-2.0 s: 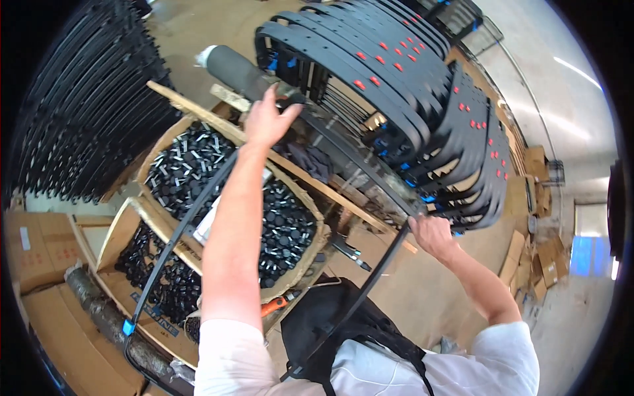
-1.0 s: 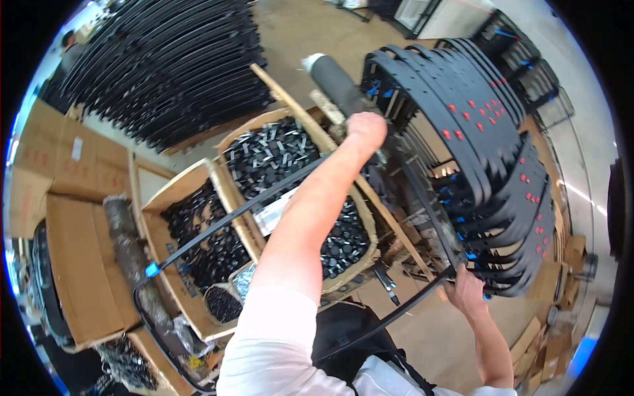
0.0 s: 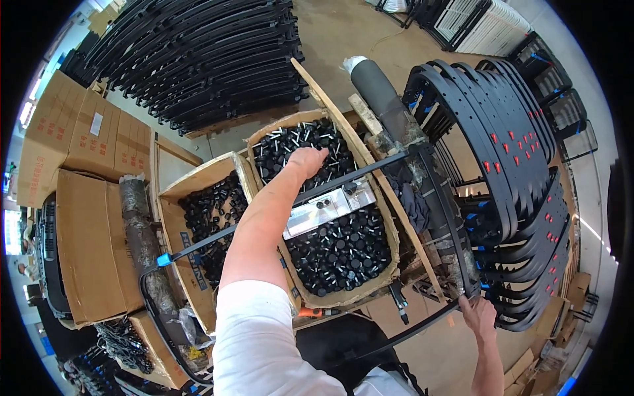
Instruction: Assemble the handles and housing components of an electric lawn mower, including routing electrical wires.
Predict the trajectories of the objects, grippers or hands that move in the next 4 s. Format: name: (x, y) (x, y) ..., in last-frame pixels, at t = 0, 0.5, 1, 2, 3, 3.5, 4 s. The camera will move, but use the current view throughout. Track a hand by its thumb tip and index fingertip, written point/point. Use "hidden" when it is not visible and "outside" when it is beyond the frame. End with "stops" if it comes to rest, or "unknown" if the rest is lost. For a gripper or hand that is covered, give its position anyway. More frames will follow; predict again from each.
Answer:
black U-shaped metal handle frame with blue clips: (295, 201) (284, 206) (271, 197) (231, 243) (225, 240) (239, 215) (221, 212)
black round-headed bolt: (323, 154) (278, 148) (310, 254) (283, 351) (307, 366) hidden hidden
black round-headed bolt: (320, 205) (320, 205) (322, 202) (327, 198) (274, 172) hidden hidden
left hand: (318, 163)/(319, 157) (281, 149)/(279, 145) (308, 258)/(307, 247) (281, 355)/(279, 343) (309, 373)/(301, 359) (344, 365)/(339, 351) (348, 337)/(350, 325)
right hand: (465, 301)/(472, 310) (462, 294)/(469, 304) (464, 288)/(474, 293) (308, 246)/(301, 230) (251, 201)/(266, 191) (271, 164)/(275, 156) (264, 144)/(266, 137)

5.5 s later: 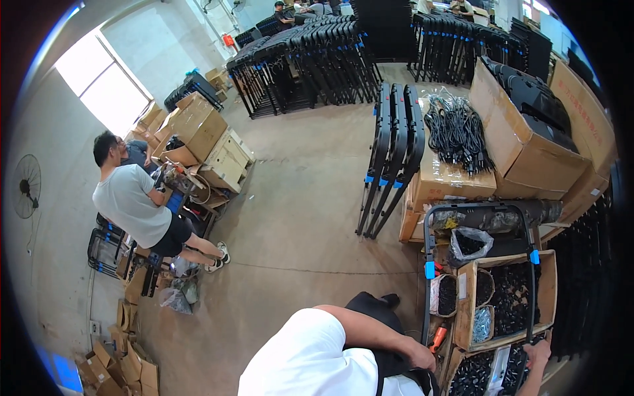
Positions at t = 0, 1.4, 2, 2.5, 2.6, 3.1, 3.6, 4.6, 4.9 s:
black U-shaped metal handle frame with blue clips: (532, 317) (530, 335) (528, 325) (532, 319) (529, 317) (531, 324) (528, 342) (524, 346) (531, 332)
black power cord with white and green wire ends: hidden hidden hidden hidden hidden hidden (457, 124) (471, 66) (476, 106)
left hand: (422, 376)/(424, 380) (412, 378)/(422, 377) (413, 380)/(424, 376) (416, 382)/(419, 380) (415, 381)/(422, 380) (460, 149)/(457, 146) (468, 130)/(454, 125) (467, 56)/(466, 53) (492, 93)/(502, 97)
right hand: (532, 344)/(539, 347) (534, 360)/(536, 358) (533, 355)/(533, 352) (531, 342)/(535, 341) (532, 342)/(535, 343) (429, 373)/(436, 373) (407, 383)/(417, 395) outside (408, 391)/(408, 393)

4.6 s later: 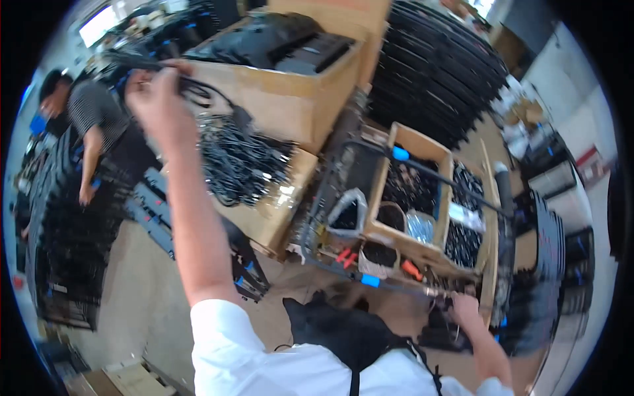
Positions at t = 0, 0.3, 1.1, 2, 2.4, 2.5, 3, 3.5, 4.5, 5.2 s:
black power cord with white and green wire ends: (183, 87) (250, 142) (382, 233) (401, 253) (437, 281) (436, 295) (416, 323) (352, 316) (328, 302) (322, 300)
left hand: (170, 79)/(165, 77) (257, 101)/(268, 87) (376, 252)/(375, 256) (395, 270)/(385, 284) (369, 272)/(372, 248) (367, 215)/(376, 185) (394, 286)/(405, 286) (334, 290)/(339, 292) (319, 273)/(323, 279) (317, 275)/(322, 279)
right hand: (457, 311)/(461, 305) (455, 305)/(456, 305) (440, 298)/(448, 292) (472, 175)/(467, 175) (458, 225)/(443, 215) (442, 270)/(425, 261) (418, 329)/(402, 326) (357, 322)/(349, 318) (330, 306)/(325, 304) (323, 310)/(318, 308)

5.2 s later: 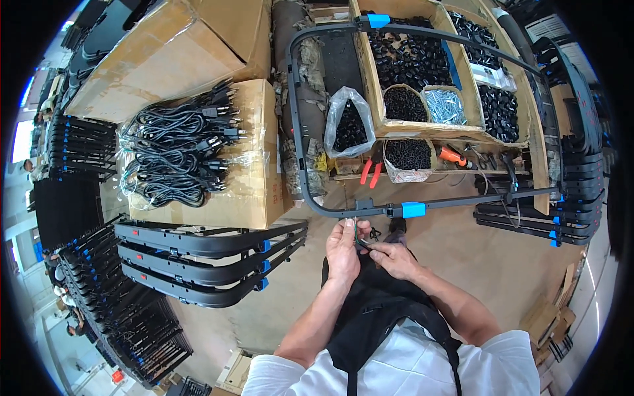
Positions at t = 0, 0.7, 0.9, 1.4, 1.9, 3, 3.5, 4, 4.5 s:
black power cord with white and green wire ends: (366, 246) (365, 244) (365, 247) (367, 246) (353, 235) (343, 243) (343, 233) (343, 201) (345, 192)
left hand: (347, 220)/(355, 221) (349, 223)/(352, 224) (349, 225)/(351, 225) (349, 223)/(356, 227) (343, 248)/(346, 242) (345, 260)/(353, 254) (343, 245)/(348, 238) (347, 217)/(356, 218) (351, 218)/(359, 217)
right hand: (371, 254)/(365, 251) (373, 259)/(368, 253) (374, 258)/(367, 254) (378, 254)/(370, 253) (359, 241)/(359, 243) (343, 174)/(334, 193) (367, 130)/(355, 137) (336, 154)/(346, 168) (323, 155)/(331, 160)

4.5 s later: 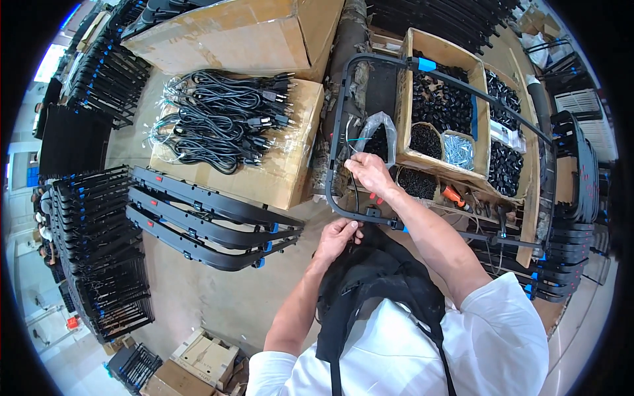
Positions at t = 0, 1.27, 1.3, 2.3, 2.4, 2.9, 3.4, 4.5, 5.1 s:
black power cord with white and green wire ends: (357, 200) (349, 201) (349, 201) (356, 218) (350, 220) (312, 251) (316, 253) (343, 226) (359, 223)
red-handled pliers: (376, 197) (376, 197) (376, 197) (376, 197) (376, 197) (376, 197) (376, 197) (376, 197) (372, 229)
left hand: (356, 224)/(362, 225) (362, 224)/(366, 223) (362, 224)/(366, 223) (358, 220)/(359, 229) (355, 220)/(356, 230) (353, 230)/(353, 222) (353, 228)/(355, 226) (347, 232)/(349, 234) (349, 227)/(355, 230)
right hand: (347, 163)/(352, 170) (384, 150)/(384, 143) (385, 150)/(385, 144) (361, 226)/(357, 227) (364, 228)/(362, 225) (355, 225)/(353, 219) (362, 225)/(358, 219) (369, 240)/(378, 225) (371, 233)/(372, 239)

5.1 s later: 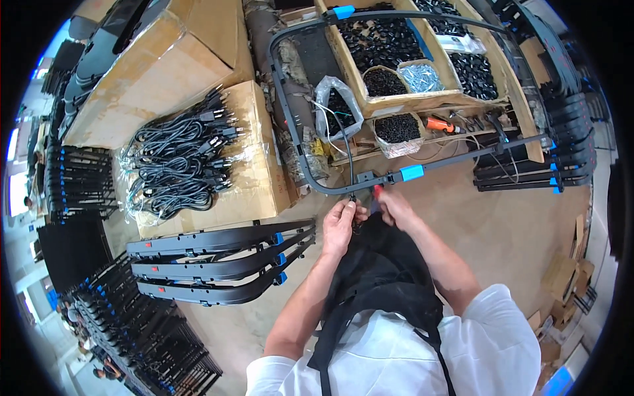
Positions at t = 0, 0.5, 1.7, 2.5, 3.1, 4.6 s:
black power cord with white and green wire ends: (353, 193) (370, 184) (376, 241) (376, 241) hidden hidden
red-handled pliers: (376, 194) (378, 215) (373, 223) (359, 220) (370, 188) (376, 137)
left hand: (352, 203)/(359, 203) (350, 199)/(356, 203) (340, 170)/(332, 166) (347, 156)/(336, 163) (345, 157)/(334, 164) (329, 114)/(256, 93)
right hand: (378, 198)/(382, 204) (384, 231)/(382, 200) (377, 239)/(371, 205) (362, 234)/(366, 197) (374, 199)/(377, 192) (356, 73)/(348, 68)

